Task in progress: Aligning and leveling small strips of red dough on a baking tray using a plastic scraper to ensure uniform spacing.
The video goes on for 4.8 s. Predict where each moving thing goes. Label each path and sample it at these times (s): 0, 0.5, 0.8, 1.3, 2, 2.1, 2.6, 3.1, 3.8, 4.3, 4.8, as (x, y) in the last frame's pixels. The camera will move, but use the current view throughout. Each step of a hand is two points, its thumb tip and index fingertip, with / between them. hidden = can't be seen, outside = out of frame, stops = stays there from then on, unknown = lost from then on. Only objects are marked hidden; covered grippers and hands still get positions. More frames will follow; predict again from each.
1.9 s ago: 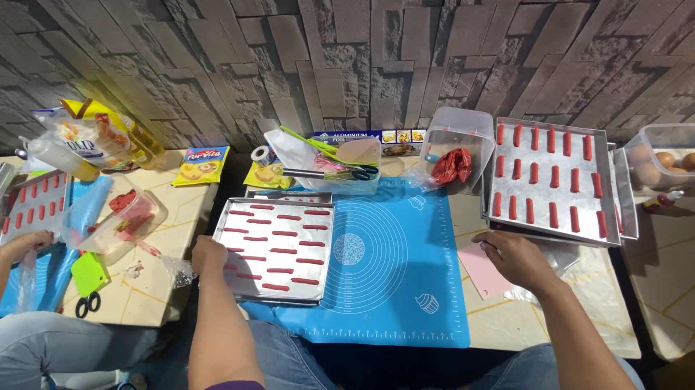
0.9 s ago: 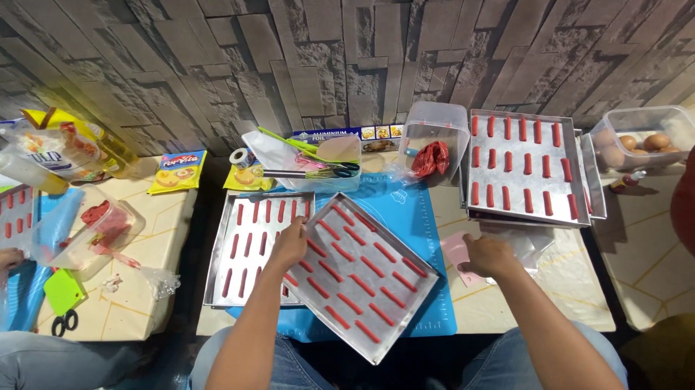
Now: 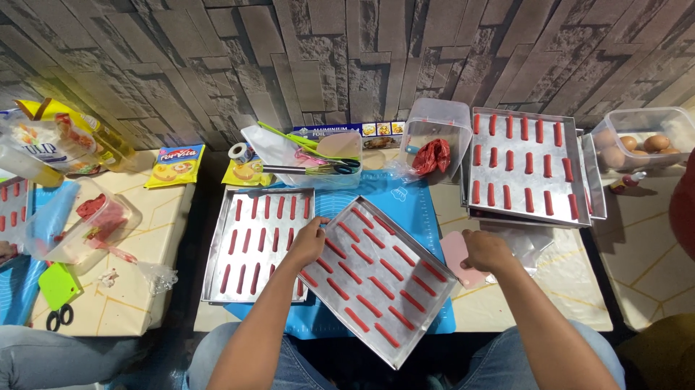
metal baking tray with red dough strips: (376, 281) (380, 263) (389, 257) (404, 268) (406, 268) (407, 270) (407, 277) (409, 279) (408, 279) (404, 272) (399, 264)
pink plastic dough scraper: (460, 258) (461, 217) (462, 218) (456, 220) (449, 218) (447, 218) (435, 216) (427, 216) (430, 218) (424, 217) (411, 229)
left hand: (321, 232)/(331, 224) (317, 236)/(323, 223) (322, 254)/(324, 240) (341, 278)/(337, 276) (338, 249)/(344, 235) (337, 253)/(341, 240) (354, 259)/(353, 253) (357, 268)/(359, 258) (356, 281)/(357, 265) (354, 279)/(350, 261) (351, 276)/(345, 256)
right hand: (461, 265)/(468, 235) (465, 212)/(464, 218) (464, 211)/(462, 213) (460, 224)/(465, 216) (459, 227)/(457, 217) (459, 235)/(457, 219) (456, 225)/(450, 218) (448, 224)/(440, 220) (453, 225)/(447, 223) (451, 224)/(442, 217) (435, 233)/(425, 227)

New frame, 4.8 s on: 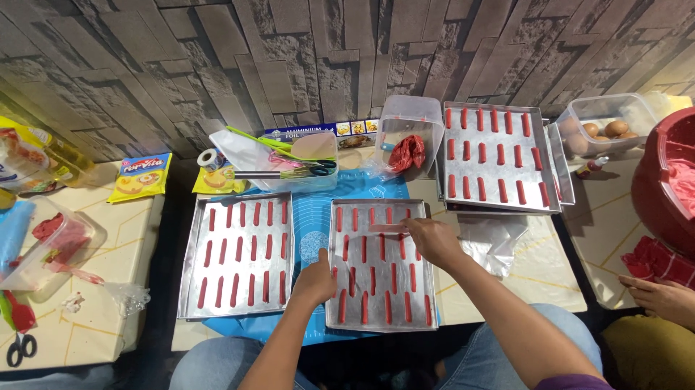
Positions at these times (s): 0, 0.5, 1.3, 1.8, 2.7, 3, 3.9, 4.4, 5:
pink plastic dough scraper: (389, 229) (389, 229) (390, 226) (391, 226) (386, 229) (385, 227) (385, 228) (388, 221) (373, 233)
right hand: (413, 230)/(404, 224) (412, 231)/(403, 225) (415, 230)/(404, 223) (417, 228)/(404, 221) (407, 230)/(401, 229) (405, 228)/(402, 229) (406, 227)/(402, 229) (410, 224)/(402, 219) (396, 233)/(391, 235)

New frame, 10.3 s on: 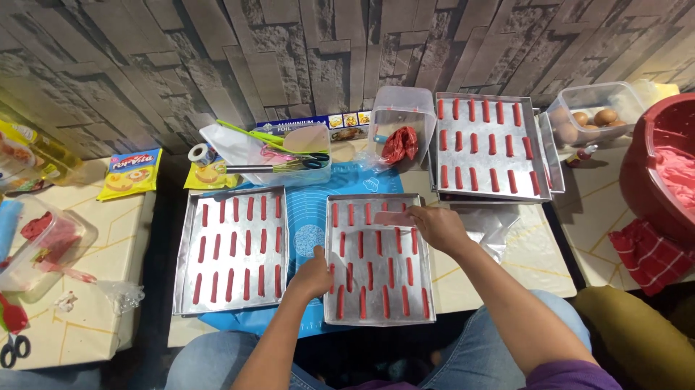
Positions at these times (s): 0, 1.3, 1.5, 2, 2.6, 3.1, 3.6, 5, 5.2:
metal baking tray with red dough strips: (378, 258) (378, 258) (373, 253) (365, 245) (365, 246) (365, 246) (364, 245) (378, 245) (378, 246)
pink plastic dough scraper: (393, 219) (392, 223) (387, 218) (381, 234) (381, 235) (381, 235) (378, 234) (352, 249) (350, 244)
right hand: (415, 217)/(409, 214) (415, 222)/(405, 216) (412, 225)/(406, 217) (405, 235)/(394, 229) (406, 231)/(392, 225) (403, 230)/(390, 225) (401, 232)/(387, 228) (374, 244)/(365, 241) (371, 242)/(363, 237)

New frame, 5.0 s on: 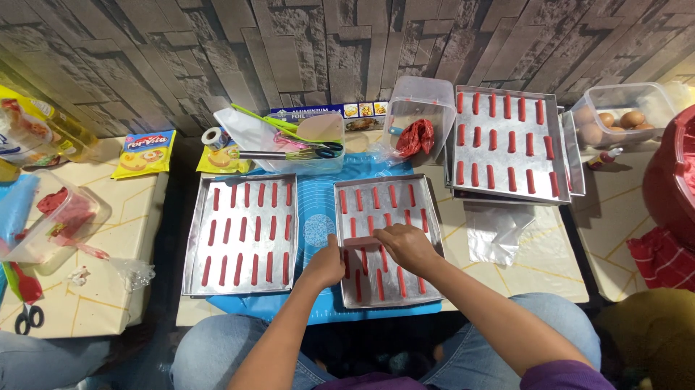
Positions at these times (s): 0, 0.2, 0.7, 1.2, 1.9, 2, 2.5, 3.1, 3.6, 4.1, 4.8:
pink plastic dough scraper: (362, 242) (360, 237) (359, 239) (358, 247) (369, 238) (373, 237) (385, 235) (384, 237) (386, 232) (401, 231) (400, 221)
right hand: (384, 238)/(376, 235) (381, 235)/(373, 231) (381, 237)/(372, 233) (379, 243)/(372, 242) (390, 236)/(383, 234) (395, 235)/(389, 233) (408, 235)/(399, 230) (406, 236)/(397, 230) (408, 232)/(399, 224) (423, 230)/(416, 224) (423, 225)/(417, 216)

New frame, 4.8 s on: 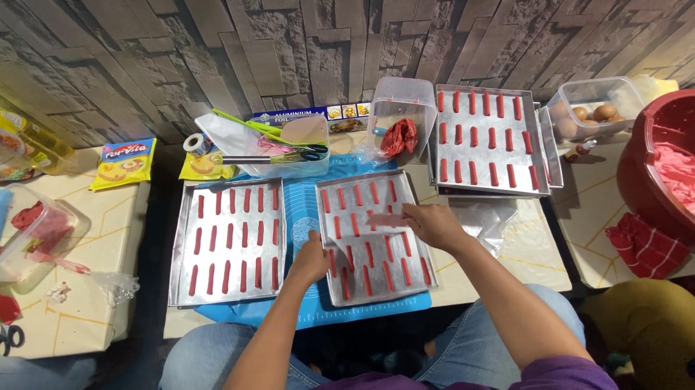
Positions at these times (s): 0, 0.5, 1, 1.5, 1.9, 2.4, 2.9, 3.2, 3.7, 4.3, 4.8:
metal baking tray with red dough strips: (374, 236) (365, 225) stops
pink plastic dough scraper: (388, 220) (386, 211) (367, 239) (364, 242) (373, 251) (371, 249) (373, 246) (373, 247) (377, 242) stops
left hand: (327, 253)/(319, 239) (318, 247)/(312, 231) (342, 236)/(340, 220) (341, 247)/(337, 244) (319, 250)/(316, 237) (323, 251)/(324, 239) (326, 245)/(327, 236) stops
right hand: (410, 222)/(404, 214) (406, 220)/(403, 209) (386, 238)/(379, 224) (377, 249)/(373, 236) (398, 250)/(378, 243) (400, 247)/(380, 242) (402, 244)/(383, 237) (400, 245)/(381, 239) (405, 243)/(386, 234) stops

